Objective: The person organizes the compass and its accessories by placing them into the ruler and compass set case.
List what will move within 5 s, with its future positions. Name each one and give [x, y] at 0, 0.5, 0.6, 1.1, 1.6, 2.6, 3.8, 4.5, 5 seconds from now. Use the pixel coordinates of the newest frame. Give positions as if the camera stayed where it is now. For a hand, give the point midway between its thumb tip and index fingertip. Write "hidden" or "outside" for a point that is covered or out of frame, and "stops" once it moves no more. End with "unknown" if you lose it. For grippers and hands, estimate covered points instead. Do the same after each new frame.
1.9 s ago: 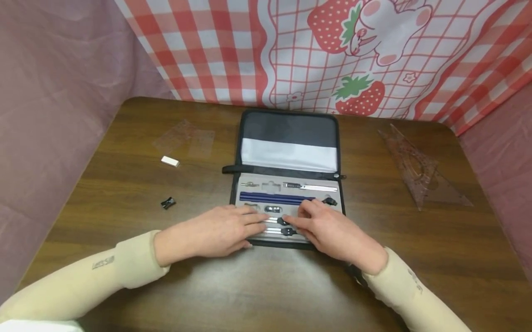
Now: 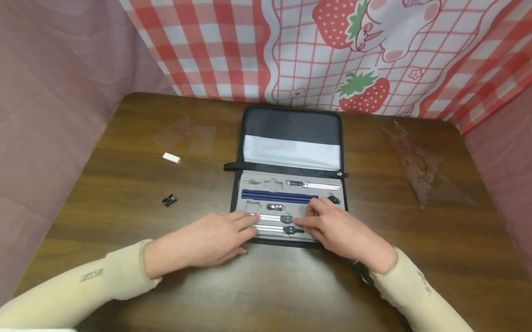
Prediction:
small black pencil sharpener: [170, 200] [172, 198] [173, 198] [175, 196] [231, 211] hidden [256, 207] stops
left hand: [257, 241] [198, 199] [187, 198] [187, 201] [236, 213] unknown

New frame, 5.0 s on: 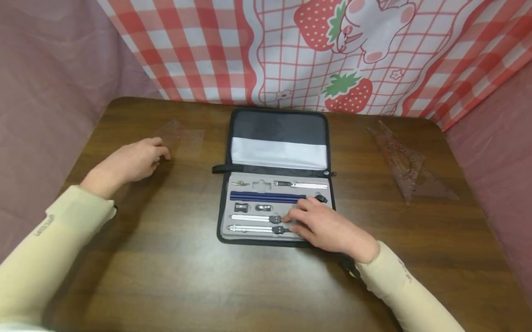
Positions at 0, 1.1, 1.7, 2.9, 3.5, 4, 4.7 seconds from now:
white eraser: hidden [168, 158] [262, 184] stops
left hand: [170, 162] [178, 160] [265, 183] [257, 188] [174, 131] [160, 140] [168, 144]
right hand: [292, 226] [292, 225] [283, 196] [277, 194] [300, 199] stops

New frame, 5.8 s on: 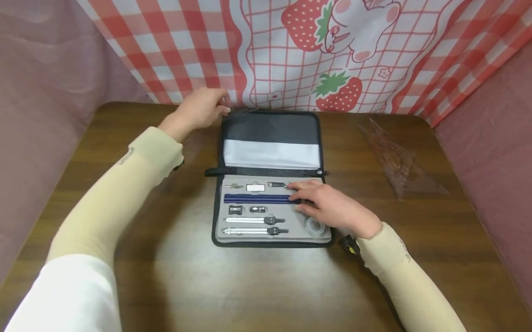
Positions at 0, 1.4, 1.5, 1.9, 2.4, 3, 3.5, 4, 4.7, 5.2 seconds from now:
clear plastic drawing template: [239, 103] [257, 128] [257, 130] [258, 144] [257, 150] [256, 153] [260, 148] [260, 148] [260, 148] hidden
small perforated erasing shield: hidden hidden hidden hidden hidden hidden hidden [198, 142] [193, 147] [236, 131]
left hand: [233, 108] [247, 132] [248, 133] [247, 142] [246, 147] [240, 147] [228, 129] [200, 147] [200, 139] [235, 133]
right hand: [297, 205] [297, 204] [297, 204] [297, 204] [294, 211] [287, 215] [285, 212] [285, 212] [285, 212] [297, 169]

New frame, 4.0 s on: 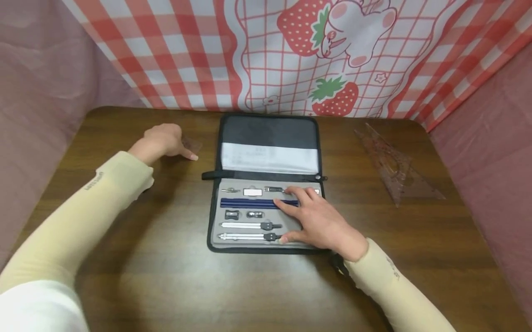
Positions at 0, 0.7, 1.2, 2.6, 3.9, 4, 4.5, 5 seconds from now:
small perforated erasing shield: [191, 148] [185, 154] [227, 142] [300, 144] [306, 150] stops
left hand: [194, 153] [194, 145] [230, 139] [265, 158] [225, 131] [225, 133] [232, 131] [232, 131]
right hand: [282, 219] [281, 219] [294, 176] [317, 136] [398, 166] [401, 171] [405, 163] [406, 161]

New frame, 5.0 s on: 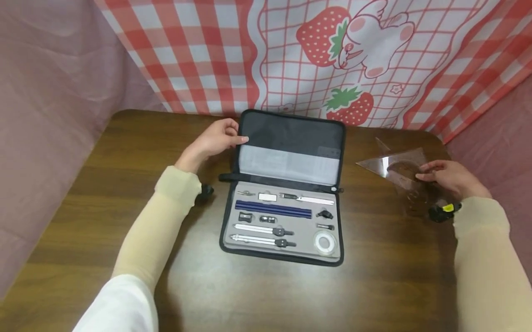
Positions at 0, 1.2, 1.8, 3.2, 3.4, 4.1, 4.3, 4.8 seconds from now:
clear 45-degree set square with protractor: [401, 171] [335, 132] [304, 130] [301, 127] [302, 129] [300, 135] [300, 138] [296, 148]
left hand: [248, 136] [255, 133] [258, 134] stops
right hand: [421, 172] [355, 116] [319, 119] [318, 108] [319, 109] [317, 127] [318, 131] [313, 146]

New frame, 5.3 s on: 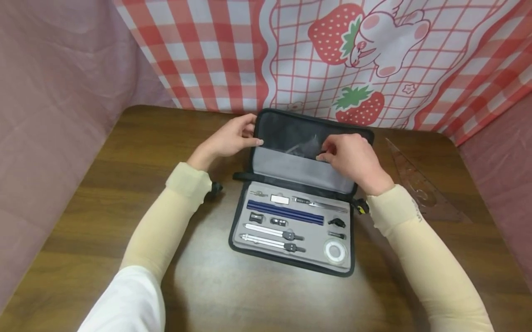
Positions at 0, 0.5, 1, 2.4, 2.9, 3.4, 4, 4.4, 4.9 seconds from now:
long clear 30-60 set square: [421, 192] [421, 192] hidden hidden [420, 188] [418, 189] [427, 182] [428, 173] [399, 123]
left hand: [269, 135] [268, 135] [270, 134] [267, 134] [264, 134] [263, 135] [261, 121] stops
right hand: [326, 155] [330, 155] [382, 156] unknown

